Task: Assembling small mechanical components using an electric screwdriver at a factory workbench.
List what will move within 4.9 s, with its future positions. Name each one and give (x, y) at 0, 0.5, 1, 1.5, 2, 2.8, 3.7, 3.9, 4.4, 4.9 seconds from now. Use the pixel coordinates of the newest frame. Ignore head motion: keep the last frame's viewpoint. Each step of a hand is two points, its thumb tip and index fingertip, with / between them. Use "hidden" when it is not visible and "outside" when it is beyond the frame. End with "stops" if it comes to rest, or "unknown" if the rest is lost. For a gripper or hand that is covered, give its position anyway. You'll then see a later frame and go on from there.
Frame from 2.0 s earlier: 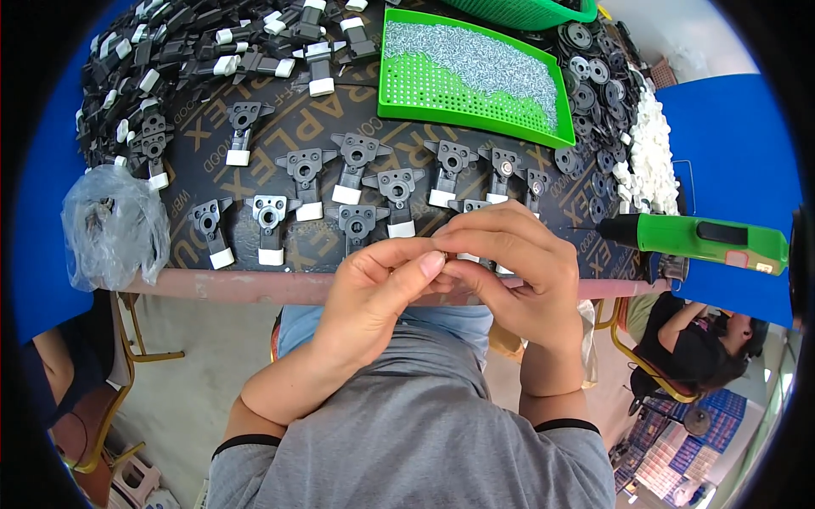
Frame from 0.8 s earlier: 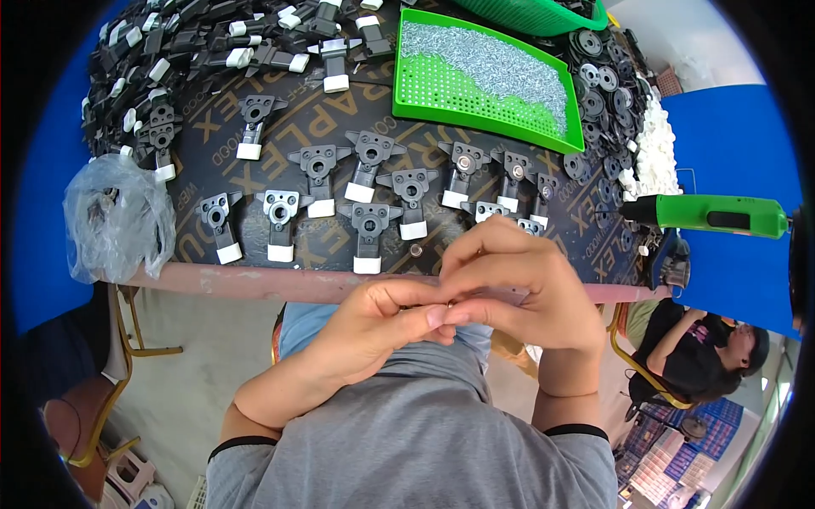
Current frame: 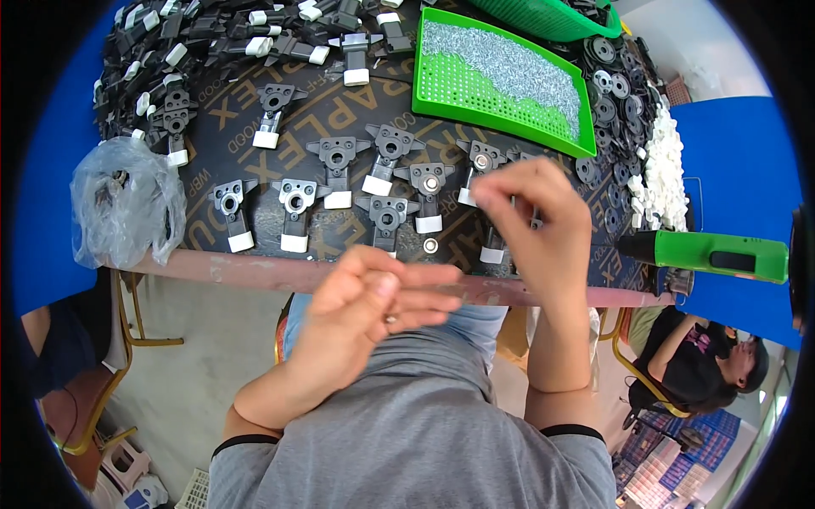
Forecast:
small metal bushing: (430, 244) (413, 233) (394, 221) (397, 224) stops
small metal bushing: hidden hidden hidden hidden (407, 307) (418, 258) (404, 241) (407, 240) (410, 150) (394, 143)
small metal bushing: hidden hidden hidden hidden hidden hidden hidden hidden (398, 259) (364, 236)
handful of small metal bushings: (390, 318) (338, 296) (352, 285) (375, 295) hidden hidden hidden hidden (358, 263) (337, 251)
left hand: (386, 276)/(410, 269) (308, 252)/(336, 224) (307, 241)/(377, 226) (312, 242)/(404, 221) (384, 313)/(410, 284) (393, 264)/(425, 232) (382, 247)/(412, 213) (383, 252)/(410, 218) (375, 263)/(387, 249) (347, 246)/(364, 235)
right hand: (479, 196)/(480, 188) (446, 246)/(449, 237) (424, 250)/(409, 217) (395, 300)/(389, 284) (423, 315)/(421, 314) (433, 276)/(431, 254) (419, 261)/(412, 235) (419, 262)/(412, 236) (418, 146)/(427, 139) (379, 232)/(387, 225)

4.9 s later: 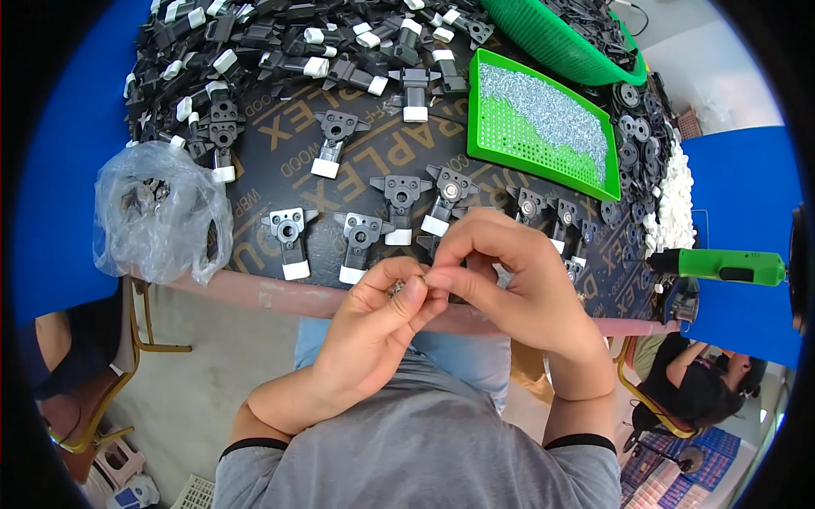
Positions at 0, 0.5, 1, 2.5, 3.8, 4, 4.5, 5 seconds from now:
small metal bushing: (424, 276) (400, 194) stops
small metal bushing: hidden hidden hidden (391, 268) (335, 129) stops
handful of small metal bushings: (397, 289) (396, 293) (395, 298) (382, 292) (302, 322) (296, 311) (287, 289) hidden
left hand: (408, 285)/(422, 274) (413, 297)/(444, 274) (308, 241)/(414, 216) (349, 248)/(398, 222) (259, 296)/(299, 269) (246, 278)/(289, 249) (231, 268)/(268, 224) (126, 201)/(121, 193)
right hand: (440, 274)/(448, 268) (407, 187)/(424, 181) (420, 291)/(408, 270) (407, 266)/(404, 256) (383, 237)/(388, 229) (380, 232)/(394, 224) (323, 300)/(310, 293) (317, 248)/(296, 232)

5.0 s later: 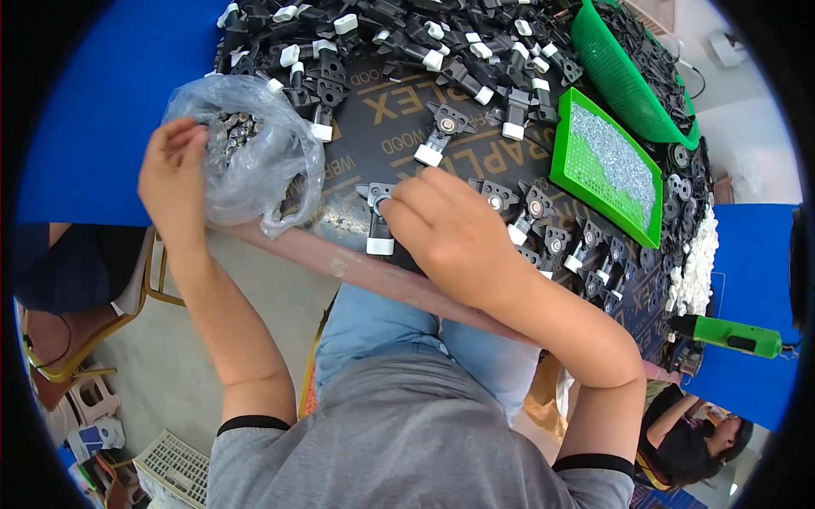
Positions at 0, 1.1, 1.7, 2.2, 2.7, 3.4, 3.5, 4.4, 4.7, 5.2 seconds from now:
black plastic disc: hidden hidden hidden hidden hidden (587, 339) (582, 341) (581, 355) (569, 373) (608, 307)
stack of black plastic discs: hidden hidden hidden hidden (692, 237) (570, 360) (560, 353) (541, 367) (537, 356) (540, 364)
left hand: (193, 131)/(187, 121) (430, 269)/(439, 224) (414, 258)/(411, 207) (394, 271)/(397, 245) (392, 270)/(396, 243) (581, 301)/(606, 314) (572, 296)/(596, 305) (570, 362)/(563, 357) (553, 376)/(548, 369) (568, 372)/(568, 367)
right hand: (404, 230)/(391, 209) (718, 398)/(719, 396) (659, 209)/(677, 190) (653, 205)/(676, 197) (690, 223)/(691, 224) (581, 352)/(596, 334) (584, 354)/(593, 335) (564, 383)/(589, 370) (558, 385)/(571, 357) (585, 318)/(618, 295)

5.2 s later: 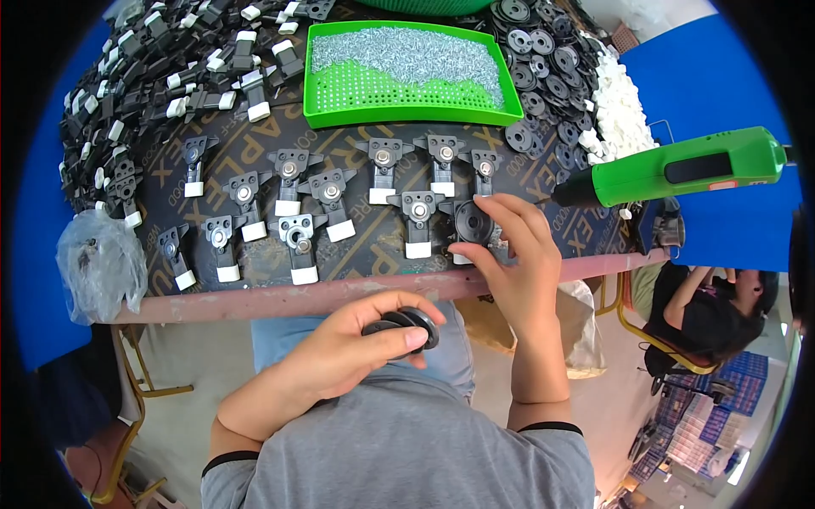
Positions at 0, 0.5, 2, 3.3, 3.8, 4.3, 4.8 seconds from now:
black plastic disc: (422, 326) (415, 287) (431, 224) (409, 224) stops
black plastic disc: (400, 323) (388, 293) (368, 300) (386, 269) (405, 268) (396, 316) (492, 167)
stack of black plastic discs: (381, 331) (367, 304) (354, 317) (358, 297) (351, 312) (383, 327) hidden
left hand: (423, 329)/(437, 320) (403, 305)/(405, 270) (389, 304)/(395, 287) (354, 291)/(370, 265) (365, 322)/(378, 286) (413, 330)/(410, 315) (412, 316)/(405, 309)
right hand: (460, 247)/(483, 201) (469, 249)/(496, 213) (436, 250)/(440, 198) (414, 266)/(423, 267) (426, 276)/(438, 289) (422, 340)/(396, 296) (497, 189)/(502, 145)

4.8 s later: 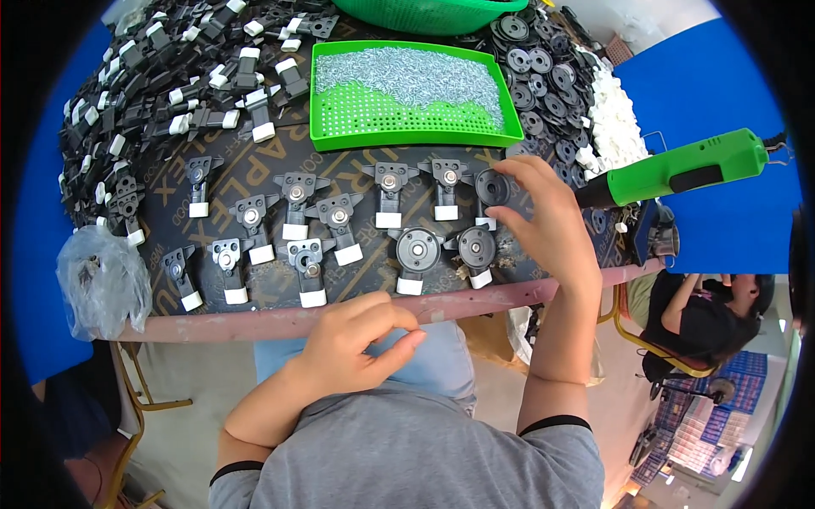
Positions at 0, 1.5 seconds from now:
left hand: (418, 336)/(411, 330) (356, 295)/(343, 272)
right hand: (497, 210)/(502, 167) (408, 282)/(407, 269)

